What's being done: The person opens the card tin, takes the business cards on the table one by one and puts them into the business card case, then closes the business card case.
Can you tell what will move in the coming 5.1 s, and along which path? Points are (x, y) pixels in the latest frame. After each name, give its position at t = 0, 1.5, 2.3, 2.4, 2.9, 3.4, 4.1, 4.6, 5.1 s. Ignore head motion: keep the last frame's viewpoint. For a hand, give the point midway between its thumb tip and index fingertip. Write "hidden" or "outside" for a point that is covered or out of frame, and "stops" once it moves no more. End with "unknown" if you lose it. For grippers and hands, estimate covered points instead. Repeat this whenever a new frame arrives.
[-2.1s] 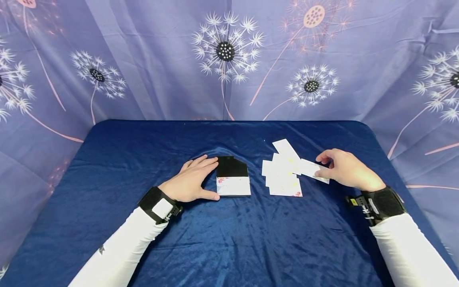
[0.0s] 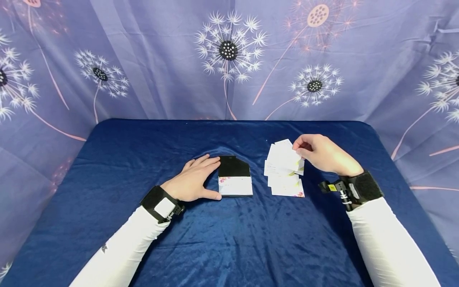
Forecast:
white business card: (283, 157) (234, 166) (235, 175) (235, 176) (235, 181) (235, 184) stops
white business card: (285, 143) (285, 143) (285, 143) (285, 143) (285, 143) (285, 143) (285, 143) (289, 152) (289, 151)
right hand: (298, 151) (245, 157) (244, 164) (244, 166) (244, 171) (248, 171) (283, 155) (295, 153) (295, 155)

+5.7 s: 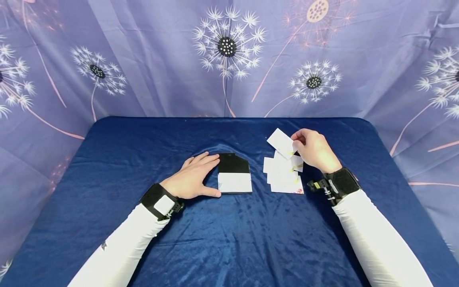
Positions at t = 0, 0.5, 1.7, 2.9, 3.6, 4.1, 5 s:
white business card: (283, 143) (272, 143) (239, 156) (234, 172) (235, 180) stops
right hand: (297, 141) (286, 139) (251, 148) (242, 162) (243, 169) (242, 173) (275, 162)

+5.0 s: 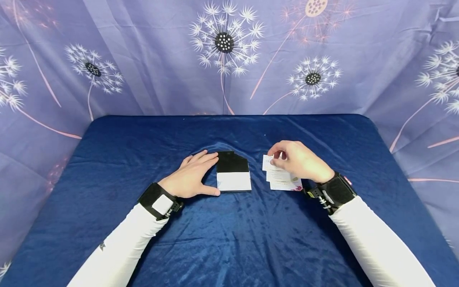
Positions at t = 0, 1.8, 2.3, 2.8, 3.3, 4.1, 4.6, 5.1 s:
white business card: (275, 164) (276, 161) (269, 158) (256, 155) (242, 157) (233, 164) (233, 170) (233, 173)
right hand: (273, 159) (290, 154) (283, 150) (270, 148) (256, 149) (244, 155) (244, 160) (245, 165)

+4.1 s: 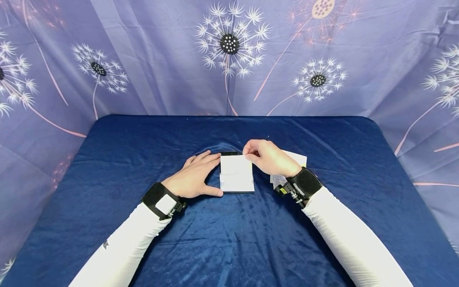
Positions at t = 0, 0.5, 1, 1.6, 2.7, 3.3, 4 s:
white business card: (237, 165) (236, 171) (237, 174) (237, 180) stops
right hand: (248, 156) (247, 162) (248, 166) (247, 172) (273, 159) (300, 159) (305, 158)

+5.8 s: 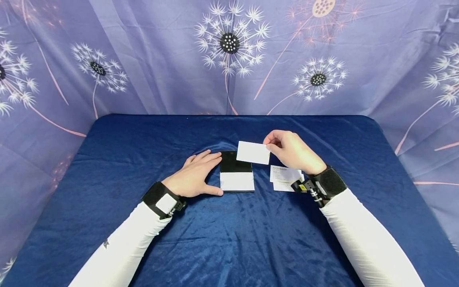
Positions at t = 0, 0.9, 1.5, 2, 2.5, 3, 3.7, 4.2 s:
white business card: (253, 153) (238, 160) (237, 164) (237, 169) (237, 172) (237, 178) (237, 181) (237, 181)
right hand: (269, 145) (252, 151) (250, 155) (249, 159) (249, 163) (249, 168) (252, 170) (282, 166)

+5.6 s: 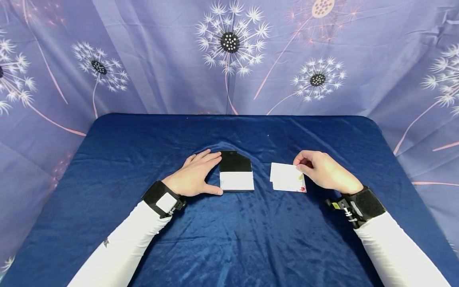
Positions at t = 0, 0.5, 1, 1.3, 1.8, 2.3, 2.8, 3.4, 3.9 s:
white business card: (286, 173) (282, 167) (272, 160) (268, 156) (254, 154) (242, 156) (236, 159) (236, 165) (236, 169)
right hand: (299, 167) (296, 160) (286, 154) (281, 150) (268, 148) (256, 148) (248, 151) (246, 156) (247, 160)

